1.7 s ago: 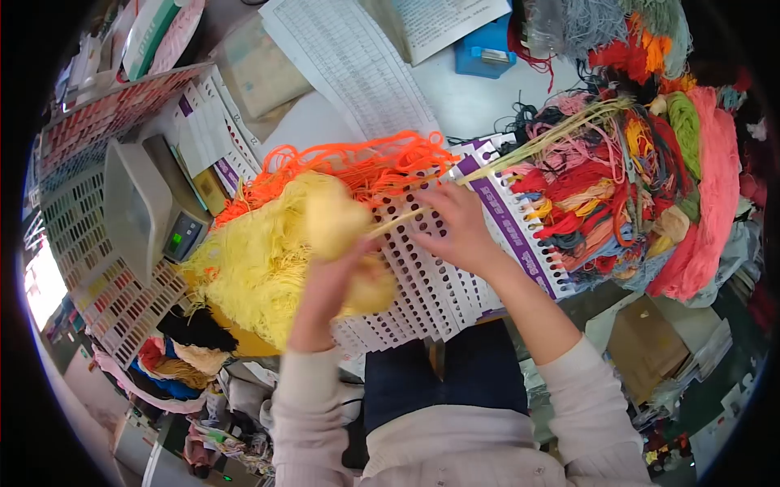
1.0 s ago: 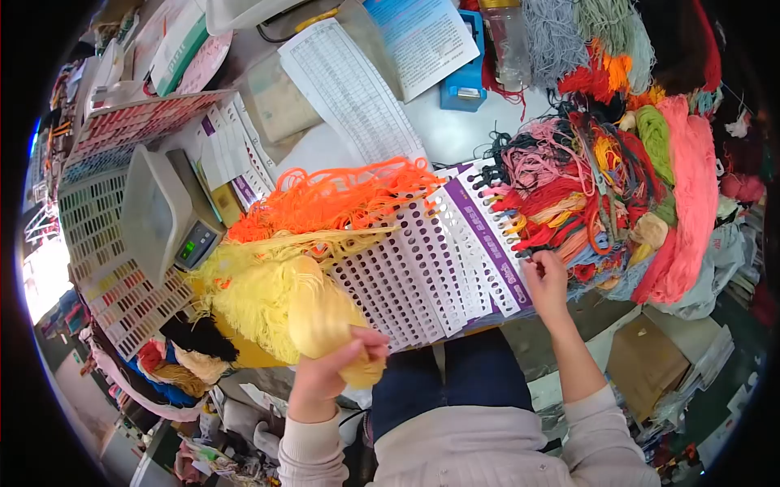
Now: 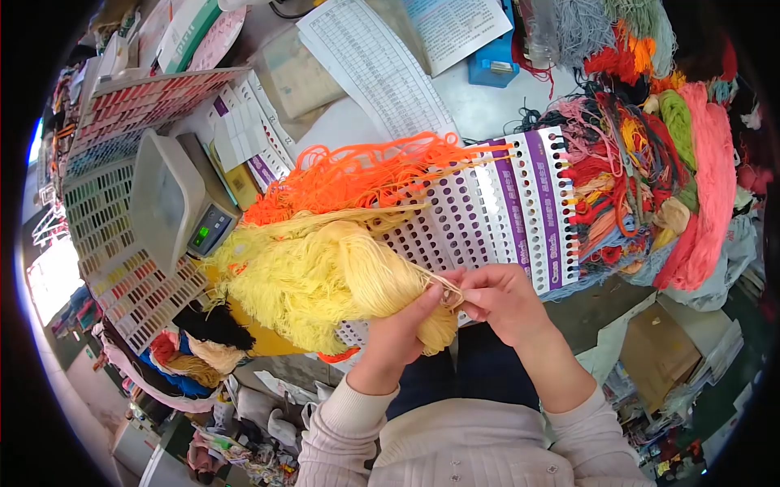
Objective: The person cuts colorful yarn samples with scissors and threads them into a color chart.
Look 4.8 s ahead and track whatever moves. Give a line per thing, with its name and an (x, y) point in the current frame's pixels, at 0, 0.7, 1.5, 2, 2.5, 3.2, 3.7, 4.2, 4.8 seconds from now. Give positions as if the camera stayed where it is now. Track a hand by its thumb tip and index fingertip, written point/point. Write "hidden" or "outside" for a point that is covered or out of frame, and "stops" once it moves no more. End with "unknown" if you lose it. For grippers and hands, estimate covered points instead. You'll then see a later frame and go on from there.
large yellow yarn skein: (335, 280) (338, 273) (339, 266) (345, 263) (278, 296) (348, 230) (347, 220) (270, 279) (324, 246)
white and purple perforated chart cards: (469, 225) (469, 225) (469, 225) (469, 225) (469, 225) (484, 236) (485, 229) (473, 208) (473, 208)
pale yellow yarn strand bunch: (441, 282) (453, 270) (454, 262) (456, 259) (616, 171) (542, 140) (541, 141) (346, 209) hidden
left hand: (437, 288)/(455, 272) (414, 276)/(450, 268) (438, 278)/(455, 260) (438, 267)/(449, 254) (228, 301)/(234, 292) (450, 204)/(451, 202) (446, 209)/(454, 203) (225, 282)/(234, 267) (402, 249)/(433, 240)
right hand: (467, 292)/(460, 296) (454, 300)/(444, 288) (470, 279)/(459, 279) (465, 272)/(458, 269) (733, 193)/(734, 185) (464, 224)/(462, 197) (472, 206)/(468, 191) (456, 208)/(455, 181) (445, 259)/(437, 265)

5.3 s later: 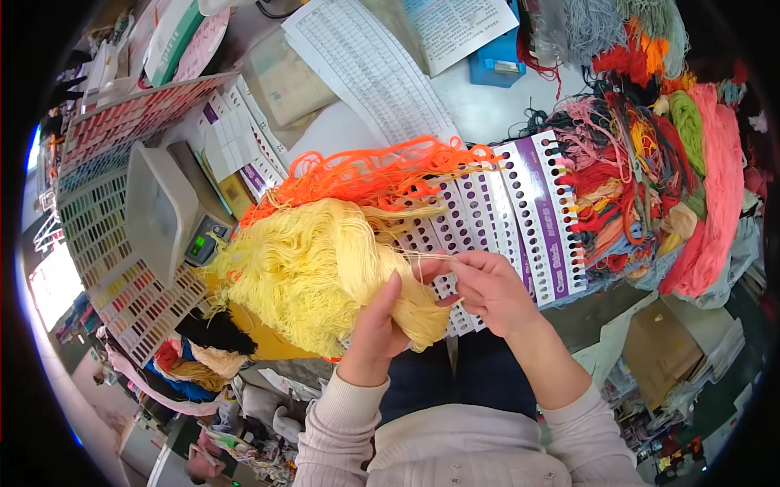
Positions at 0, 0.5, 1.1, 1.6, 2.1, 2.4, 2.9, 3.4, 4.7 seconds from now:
large yellow yarn skein: (327, 270) (326, 271) (333, 271) (273, 298) (337, 233) (347, 233) (345, 223) (291, 266) (337, 251)
white and purple perforated chart cards: (478, 222) (478, 222) (478, 222) (478, 222) (488, 249) (495, 244) (489, 227) stops
pale yellow yarn strand bunch: (433, 257) (438, 267) (440, 274) (580, 193) (561, 132) (561, 135) (551, 144) (355, 230) hidden
left hand: (391, 272)/(436, 259) (385, 274)/(439, 269) (405, 287)/(441, 281) (220, 315)/(220, 308) (462, 206)/(458, 202) (464, 208)/(466, 210) (432, 209)/(446, 201) (231, 259)/(242, 249) (415, 263)/(447, 256)
right hand: (449, 279)/(436, 275) (436, 294)/(421, 285) (454, 294)/(448, 295) (738, 199)/(737, 189) (488, 198)/(490, 192) (479, 227)/(478, 197) (488, 210)/(485, 196) (473, 218)/(474, 188) (459, 270)/(445, 272)

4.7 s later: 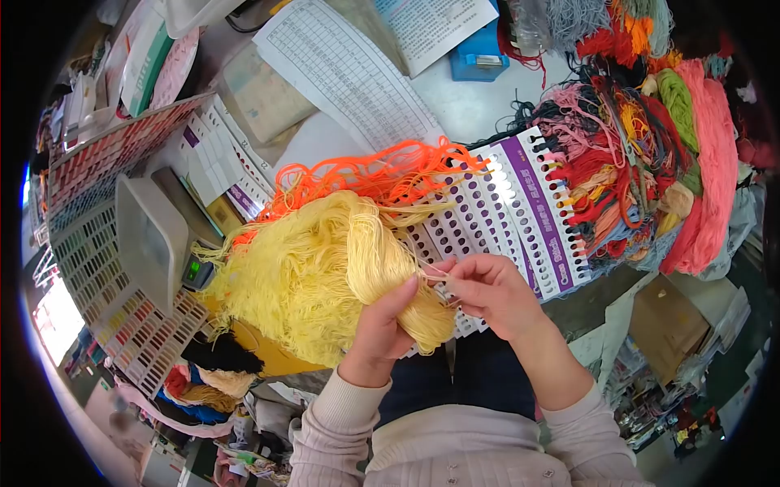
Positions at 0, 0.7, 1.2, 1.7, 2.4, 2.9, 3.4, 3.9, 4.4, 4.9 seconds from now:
large yellow yarn skein: (331, 270) (330, 273) (335, 276) (275, 326) (357, 236) (361, 235) (285, 292) (368, 254) (366, 258) (365, 260)
white and purple perforated chart cards: (481, 225) (481, 225) (481, 225) (481, 225) (511, 239) (516, 235) (501, 215) stops
pale yellow yarn strand bunch: (434, 274) (448, 275) (451, 280) (637, 111) (562, 115) (560, 120) (360, 205) hidden hidden hidden
left hand: (412, 276)/(444, 264) (429, 285)/(440, 264) (431, 290)/(438, 269) (264, 324)/(266, 307) (475, 199)/(474, 194) (477, 206)/(481, 201) (216, 303)/(230, 280) (449, 247)/(477, 232) (471, 263)/(480, 245) (471, 267)/(481, 249)
right hand: (458, 279)/(444, 281) (460, 288)/(452, 289) (468, 289)/(463, 287) (697, 158)/(692, 144) (493, 222)/(491, 194) (500, 201)/(495, 184) (483, 205)/(480, 176) (488, 256)/(481, 263) (503, 267)/(492, 268) (501, 268)/(493, 269)

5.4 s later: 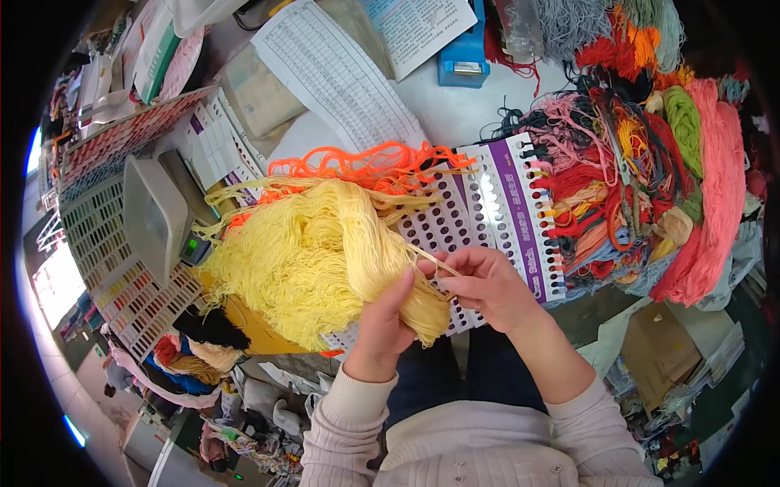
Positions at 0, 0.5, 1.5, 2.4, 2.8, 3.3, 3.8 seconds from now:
large yellow yarn skein: (327, 257) (312, 263) (343, 219) (285, 253) (327, 236) (342, 235) (341, 236)
white and purple perforated chart cards: (463, 226) (463, 226) (483, 252) (471, 244) stops
pale yellow yarn strand bunch: (436, 262) (465, 252) (574, 146) (350, 221) hidden hidden hidden
left hand: (404, 269)/(433, 257) (318, 279)/(324, 275) (460, 201)/(461, 202) (232, 247)/(243, 234) (382, 261)/(408, 240) (444, 253)/(457, 239) (422, 247)/(453, 237)
right hand: (447, 277)/(438, 271) (587, 240)/(573, 235) (475, 223)/(476, 193) (467, 210)/(467, 179) (468, 229)/(469, 214) (472, 261)/(463, 263) (480, 254)/(467, 254)

